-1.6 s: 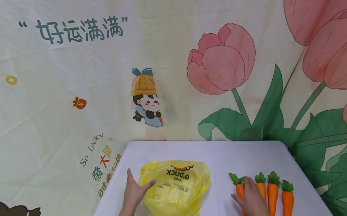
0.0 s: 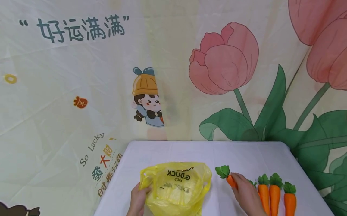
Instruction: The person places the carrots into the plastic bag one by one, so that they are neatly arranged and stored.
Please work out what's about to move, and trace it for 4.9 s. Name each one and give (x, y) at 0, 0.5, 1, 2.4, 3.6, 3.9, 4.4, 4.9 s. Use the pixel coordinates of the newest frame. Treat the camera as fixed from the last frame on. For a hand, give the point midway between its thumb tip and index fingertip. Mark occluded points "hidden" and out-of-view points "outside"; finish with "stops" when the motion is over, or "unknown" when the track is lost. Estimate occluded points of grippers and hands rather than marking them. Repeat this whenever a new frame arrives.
orange toy carrot: (232, 182) (206, 176) (177, 173) (164, 190) (169, 190) stops
right hand: (221, 180) (193, 168) (169, 161) (155, 187) (164, 183) (165, 181) (173, 173) (201, 188)

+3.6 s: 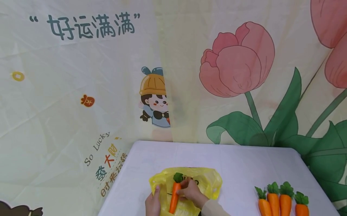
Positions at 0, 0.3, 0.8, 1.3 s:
right hand: (170, 186) (170, 185) (180, 177) (209, 194)

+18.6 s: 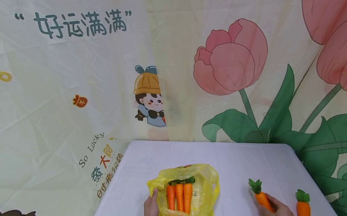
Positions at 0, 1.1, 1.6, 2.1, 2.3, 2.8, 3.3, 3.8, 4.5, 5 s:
orange toy carrot: (263, 201) (212, 192) (195, 187) (188, 189) (189, 193) (195, 195) stops
right hand: (252, 201) (201, 182) (184, 173) (178, 178) (178, 183) (184, 185) stops

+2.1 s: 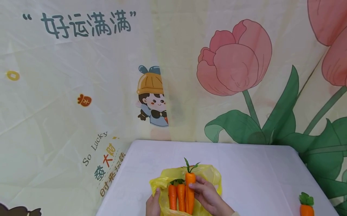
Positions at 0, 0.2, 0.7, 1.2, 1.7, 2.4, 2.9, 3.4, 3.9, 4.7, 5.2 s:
orange toy carrot: (190, 190) (191, 193) (197, 195) stops
right hand: (180, 178) (181, 183) (186, 185) (187, 186) (189, 186) (190, 186) (189, 185) (198, 176) (249, 182) (294, 207) unknown

